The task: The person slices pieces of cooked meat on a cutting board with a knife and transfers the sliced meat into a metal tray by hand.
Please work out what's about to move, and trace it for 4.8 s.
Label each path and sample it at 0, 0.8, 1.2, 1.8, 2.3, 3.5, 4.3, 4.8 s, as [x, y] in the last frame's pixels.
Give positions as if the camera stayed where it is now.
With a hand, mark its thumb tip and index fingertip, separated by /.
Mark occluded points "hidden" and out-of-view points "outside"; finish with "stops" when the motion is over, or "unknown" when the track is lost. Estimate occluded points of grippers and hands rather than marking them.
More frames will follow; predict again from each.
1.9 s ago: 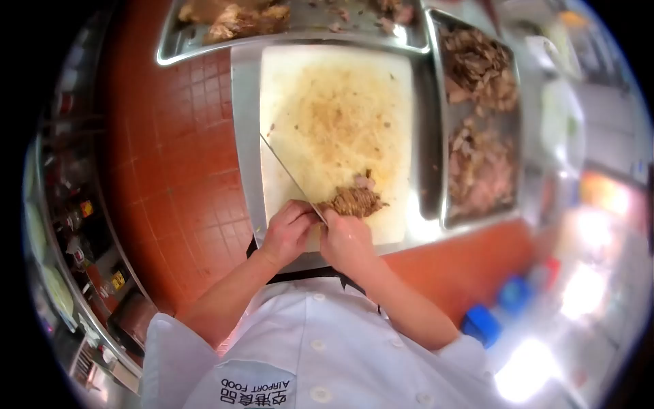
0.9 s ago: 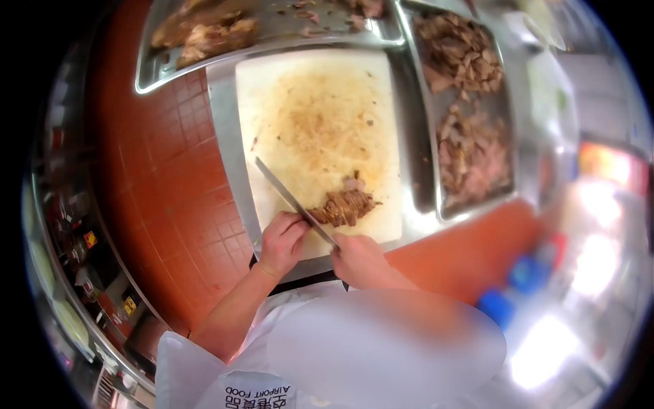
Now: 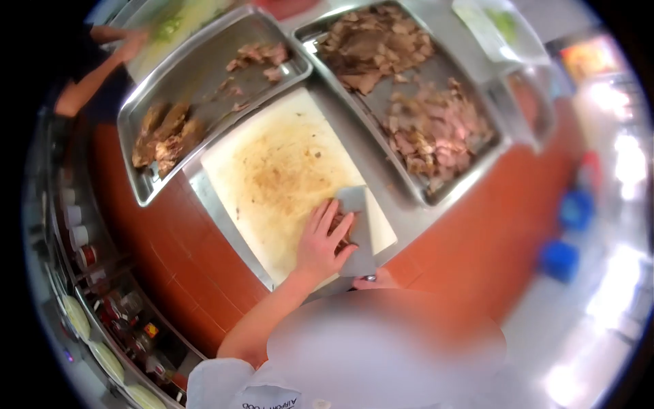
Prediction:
steel cleaver: [357, 231] [481, 209] [488, 220] [476, 172] [450, 149] [366, 201] [372, 191] [372, 196]
bunch of cooked meat slices: [341, 227] [432, 125] [447, 127] hidden hidden hidden hidden hidden
large chunk of cooked meat: [178, 145] [178, 145] [178, 145] [178, 145] [178, 145] [178, 145] [183, 141] [208, 149]
left hand: [352, 246]/[347, 214] [431, 127]/[425, 105] [451, 151]/[458, 126] [323, 227]/[321, 213] [304, 260]/[301, 245] [230, 218]/[216, 203] [175, 156]/[170, 138] [196, 167]/[191, 148]
right hand: [355, 285]/[358, 287] [457, 249]/[457, 252] [462, 255]/[461, 259] [459, 226]/[456, 226] [445, 199]/[442, 199] [372, 244]/[381, 248] stops

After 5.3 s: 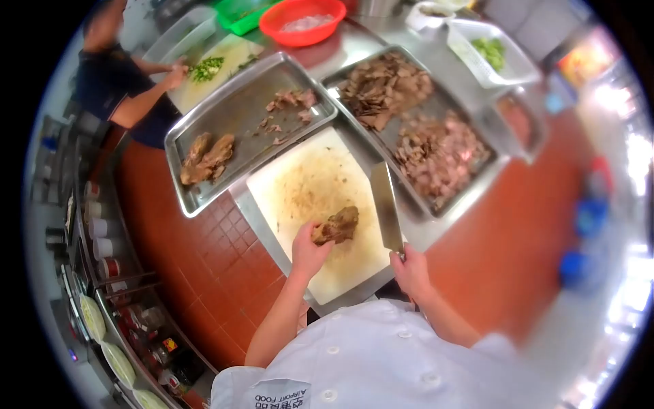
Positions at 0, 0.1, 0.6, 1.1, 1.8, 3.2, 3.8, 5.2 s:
steel cleaver: [386, 207] [373, 211] [359, 224] [337, 224] [359, 237] [375, 223] [404, 222] [311, 209]
large chunk of cooked meat: [336, 226] [337, 226] [332, 230] [327, 230] [336, 246] [324, 219] [342, 211] [340, 224]
left hand: [334, 242]/[323, 227] [333, 240]/[320, 223] [324, 235]/[316, 224] [317, 237]/[309, 232] [342, 262]/[333, 255] [321, 234]/[304, 220] [326, 218]/[312, 196] [324, 239]/[317, 234]
right hand: [392, 254]/[398, 257] [383, 258]/[389, 261] [372, 272]/[378, 273] [358, 268]/[363, 270] [375, 281]/[380, 281] [387, 271]/[393, 274] [405, 270]/[405, 269] [342, 244]/[347, 244]

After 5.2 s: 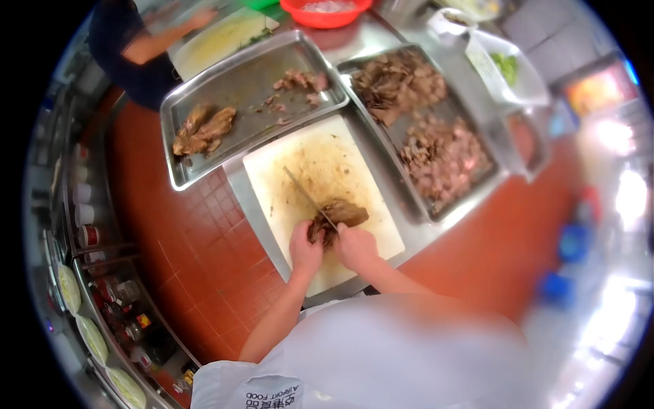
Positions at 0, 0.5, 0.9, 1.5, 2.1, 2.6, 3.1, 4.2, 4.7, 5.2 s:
steel cleaver: [310, 196] [338, 220] [324, 224] [299, 210] [381, 218] [406, 231] [389, 256] [365, 238] [343, 232] [336, 241]
large chunk of cooked meat: [339, 217] [348, 208] [348, 208] [348, 208] [348, 208] [336, 159] hidden [324, 160] stops
small dark piece of cooked meat: hidden hidden hidden [309, 239] [315, 243] [321, 246] hidden [331, 248] stops
small ridged piece of cooked meat: hidden hidden hidden [324, 223] [324, 223] [324, 223] hidden [336, 211] stops
left hand: [320, 229]/[312, 224] [309, 231]/[299, 226] [312, 235]/[304, 232] [314, 237]/[307, 234] [333, 228]/[318, 204] [335, 174]/[334, 153] [328, 239]/[314, 219] [329, 251]/[325, 246] [332, 254]/[331, 245] [331, 255]/[335, 245]
right hand: [338, 237]/[344, 238] [361, 261]/[368, 261] [348, 268]/[357, 268] [329, 253]/[334, 249] [389, 268]/[391, 264] [403, 275]/[405, 272] [388, 274]/[390, 271] [386, 280]/[390, 278] [375, 272]/[382, 271] [380, 271]/[384, 267]

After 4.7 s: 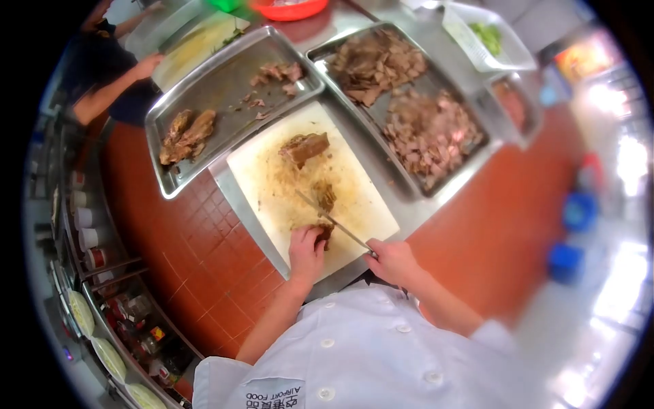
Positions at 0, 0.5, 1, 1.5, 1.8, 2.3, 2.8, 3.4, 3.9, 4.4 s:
steel cleaver: [330, 218] [324, 228] [287, 213] [310, 225] [293, 219] [322, 231] [307, 224] [302, 222] [294, 208] [284, 221]
right hand: [367, 256]/[375, 254] [373, 254]/[377, 249] [336, 235]/[337, 231] [364, 248]/[366, 244] [343, 239]/[344, 236] [373, 254]/[375, 250] [361, 246]/[362, 242] [355, 245]/[357, 242] [336, 235]/[338, 231] [333, 240]/[334, 237]

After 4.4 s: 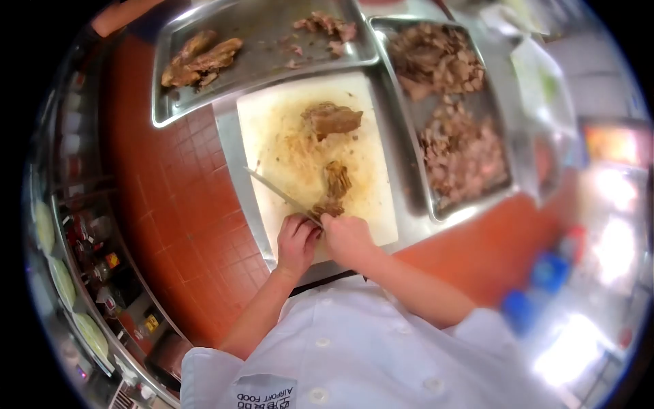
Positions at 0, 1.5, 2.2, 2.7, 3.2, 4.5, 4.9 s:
steel cleaver: [282, 193] [304, 211] [310, 219] [301, 199] [290, 194] [287, 204] [313, 209]
right hand: [330, 232]/[331, 229] [348, 252]/[352, 250] [353, 258]/[357, 254] [340, 243]/[344, 240] [327, 231]/[333, 229] [327, 238]/[331, 237] [350, 249]/[356, 249]

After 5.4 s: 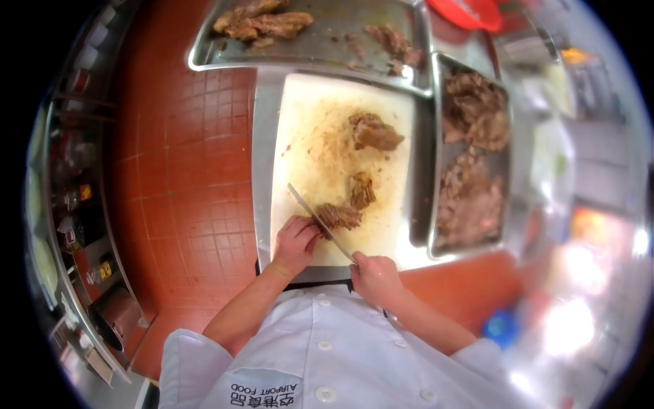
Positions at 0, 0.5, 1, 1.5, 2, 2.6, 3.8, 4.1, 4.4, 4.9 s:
steel cleaver: [318, 221] [317, 208] [410, 225] [336, 225] [362, 215] [335, 204] [336, 216] [324, 170] [333, 213] [337, 181]
small dark piece of cooked meat: [336, 218] [345, 219] [367, 224] [367, 224] [378, 201] [368, 195] stops
small ridged piece of cooked meat: [361, 190] [361, 190] [357, 176] [281, 171] [330, 218] stops
left hand: [317, 235]/[319, 230] [320, 236]/[319, 227] [365, 186]/[362, 167] [281, 176]/[285, 155] [322, 220]/[324, 208] [331, 224]/[335, 217] [331, 223]/[336, 214] [331, 226]/[334, 218] stops
right hand: [354, 266]/[358, 268] [348, 255]/[352, 254] [401, 274]/[400, 273] [359, 269]/[363, 267] [372, 267]/[379, 266] [360, 261]/[363, 259] [364, 270]/[366, 266] [346, 228]/[349, 223] [362, 268]/[365, 264] [356, 242]/[359, 238]

